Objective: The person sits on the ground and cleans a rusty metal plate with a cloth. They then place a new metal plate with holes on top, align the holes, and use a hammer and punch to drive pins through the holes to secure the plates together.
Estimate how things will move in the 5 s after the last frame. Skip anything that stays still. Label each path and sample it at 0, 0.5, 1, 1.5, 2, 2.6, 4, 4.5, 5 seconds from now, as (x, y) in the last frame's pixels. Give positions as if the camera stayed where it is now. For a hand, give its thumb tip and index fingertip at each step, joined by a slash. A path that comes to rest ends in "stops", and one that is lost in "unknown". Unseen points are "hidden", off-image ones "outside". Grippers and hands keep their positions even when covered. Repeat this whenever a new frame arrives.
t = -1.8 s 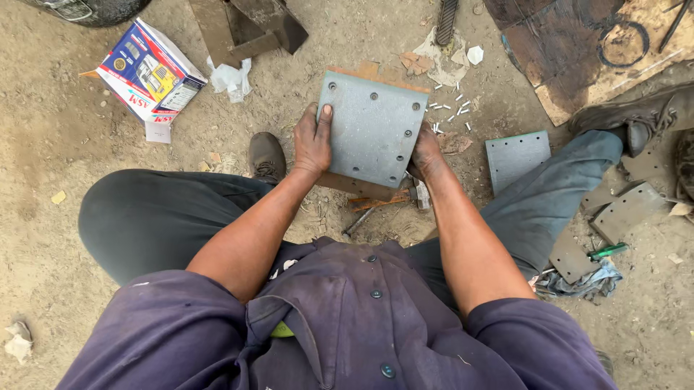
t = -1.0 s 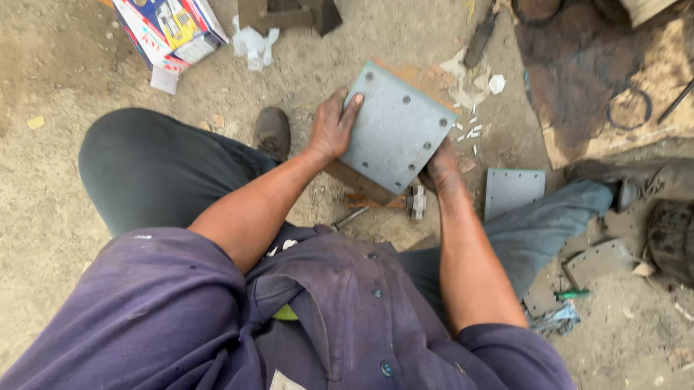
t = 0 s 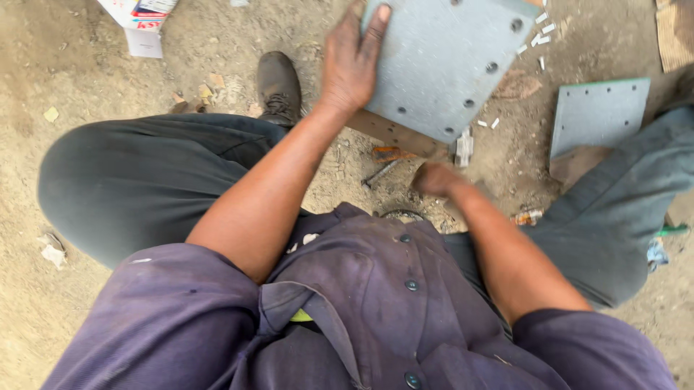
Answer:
grey metal plate with holes (brake lining): (445, 60) (458, 55) (462, 51) (448, 52) (444, 43) (447, 40) (451, 38) (454, 41) (457, 46)
steel punch: hidden (339, 50) (358, 127) (378, 208) (593, 84) (531, 71) (494, 82) (607, 67) (540, 82)
left hand: (382, 8)/(376, 16) (400, 23)/(390, 33) (405, 22)/(389, 26) (397, 18)/(384, 29) (401, 5)/(387, 17) (405, 4)/(392, 23) (403, 3)/(386, 6) (401, 5)/(383, 8) (401, 2)/(396, 8)
right hand: (417, 186)/(417, 184) (329, 130)/(321, 126) (344, 146)/(343, 138) (417, 203)/(408, 198) (549, 69)/(556, 60) (509, 60)/(514, 52) (494, 63)/(496, 59) (560, 50)/(563, 43) (516, 78)/(516, 75)

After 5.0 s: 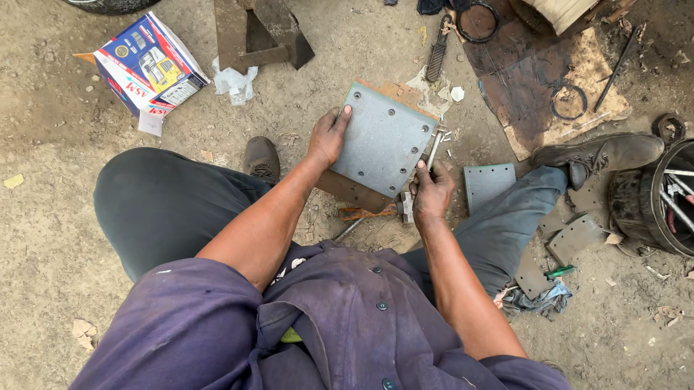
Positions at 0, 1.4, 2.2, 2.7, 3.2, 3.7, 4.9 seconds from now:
grey metal plate with holes (brake lining): (383, 140) (374, 137) (372, 134) (376, 131) (368, 133) stops
steel punch: (433, 155) (419, 161) (422, 157) (465, 160) (429, 158) (432, 154) (434, 153)
left hand: (348, 108)/(342, 113) (340, 100)/(338, 103) (338, 95)/(332, 104) (343, 97)/(329, 88) (342, 102)/(330, 97) stops
right hand: (420, 162)/(420, 160) (418, 152)/(412, 155) (418, 155)/(408, 151) (464, 150)/(457, 143) (431, 140)/(426, 149) (487, 147)/(458, 161) (468, 151)/(450, 168)

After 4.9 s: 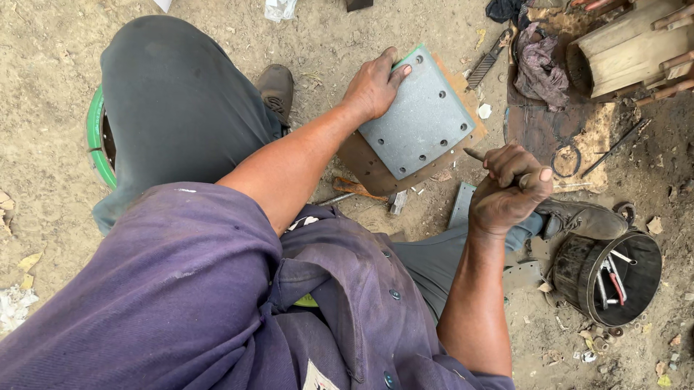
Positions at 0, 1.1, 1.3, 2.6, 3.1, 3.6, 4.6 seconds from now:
steel punch: (501, 167) (495, 178) (484, 167) (471, 171) (487, 164) (467, 192) (461, 178)
left hand: (406, 68)/(392, 52) (407, 70)/(395, 59) (409, 71)/(396, 64) (412, 69)/(397, 67) (407, 67)/(390, 62) (399, 71)/(385, 73) (404, 73)/(389, 63)
right hand: (545, 181)/(504, 187) (542, 193)/(500, 195) (533, 177)/(491, 184) (495, 171)/(476, 188) (553, 173)/(512, 185) (488, 186)/(466, 195) (495, 189)/(477, 211)

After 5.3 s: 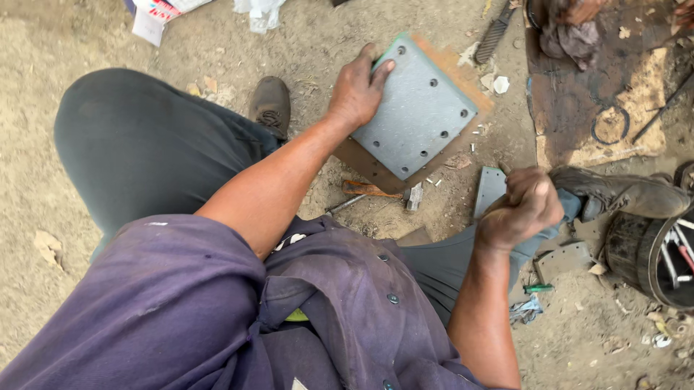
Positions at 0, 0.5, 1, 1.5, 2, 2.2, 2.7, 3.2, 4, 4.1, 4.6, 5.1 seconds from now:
grey metal plate with holes (brake lining): (416, 107) (416, 115) (424, 120) (425, 123) (426, 123) (426, 123) (426, 124) (424, 124) (419, 126) (417, 129) (409, 138) (424, 132)
steel punch: (512, 182) (453, 162) hidden hidden hidden hidden hidden hidden hidden hidden (428, 210) (428, 210)
left hand: (391, 65)/(376, 57) (392, 65)/(371, 47) (396, 71)/(380, 75) (399, 75)/(377, 79) (397, 78)/(379, 69) (399, 78)/(381, 68) (399, 77)/(380, 71) (398, 79)/(378, 75) (393, 79)/(374, 72) (392, 79)/(373, 72) (391, 91)/(379, 93) (394, 82)/(380, 80)
right hand: (531, 187)/(504, 200) (469, 169)/(454, 159) (438, 159)/(443, 147) (455, 151)/(436, 161) (445, 155)/(453, 148) (444, 157)/(456, 150) (439, 157)/(463, 147) (459, 145)/(436, 165) (457, 169)/(430, 161) (436, 172)/(418, 174) (446, 191)/(449, 197) (451, 174)/(450, 172)

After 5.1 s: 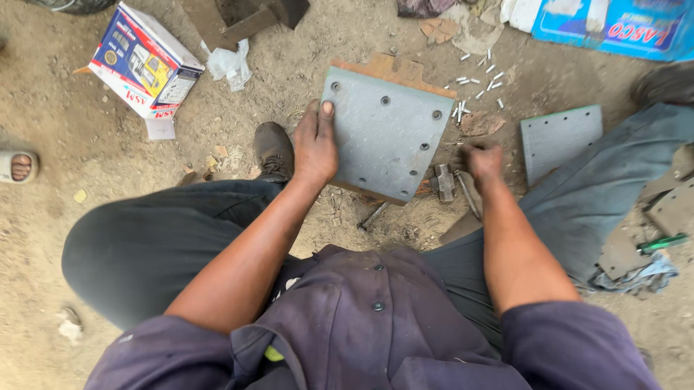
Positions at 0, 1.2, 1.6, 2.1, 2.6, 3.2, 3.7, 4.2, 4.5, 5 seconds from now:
grey metal plate with holes (brake lining): (384, 132) (368, 113) (358, 117) (365, 109) (369, 108) (372, 108) (367, 106) (376, 103) stops
left hand: (325, 104)/(323, 102) (313, 84)/(316, 92) (314, 82)/(319, 97) (333, 92)/(333, 88) (335, 86)/(327, 81) (334, 86)/(321, 78) (328, 90)/(317, 84) (331, 88)/(319, 83) (332, 90)/(319, 83) (330, 91)/(324, 89)
right hand: (459, 148)/(460, 145) (411, 146)/(400, 130) (401, 153)/(392, 141) (408, 150)/(403, 138) (409, 148)/(405, 134) (413, 146)/(409, 135) (420, 140)/(413, 131) (423, 139)/(412, 124) (417, 135)/(405, 126) (417, 140)/(405, 131)

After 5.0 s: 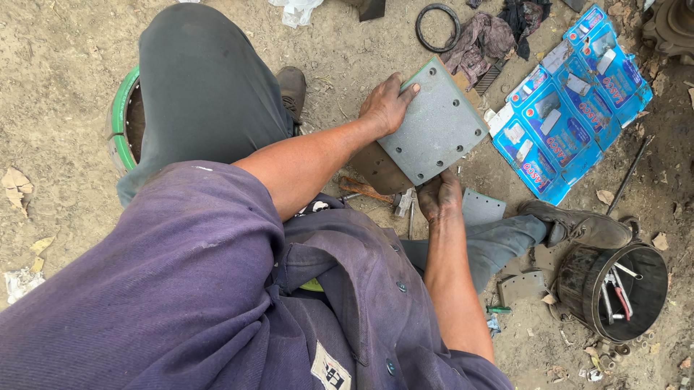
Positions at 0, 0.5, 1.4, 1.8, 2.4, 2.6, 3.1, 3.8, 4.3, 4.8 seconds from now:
grey metal plate with holes (brake lining): (432, 121) (433, 122) (430, 136) (429, 139) (432, 134) (428, 129) (437, 122) (428, 129) (428, 129) (439, 120)
small silver rivet pin: hidden hidden hidden hidden (485, 162) (518, 190) (540, 289) (467, 164) hidden hidden
left hand: (417, 88)/(399, 84) (416, 88)/(396, 74) (411, 97)/(396, 103) (411, 98)/(394, 105) (410, 95)/(396, 95) (413, 90)/(398, 84) (423, 81)/(405, 75) (413, 83)/(394, 68) (413, 77)/(414, 92) (418, 68)/(406, 89)
right hand: (442, 166)/(433, 155) (439, 170)/(434, 153) (473, 157)/(467, 145) (462, 156)/(459, 141) (483, 166)/(480, 160) (514, 199)/(519, 191) (570, 288)/(554, 282) (468, 156)/(463, 164) (450, 155)/(452, 161) (468, 150)/(466, 153)

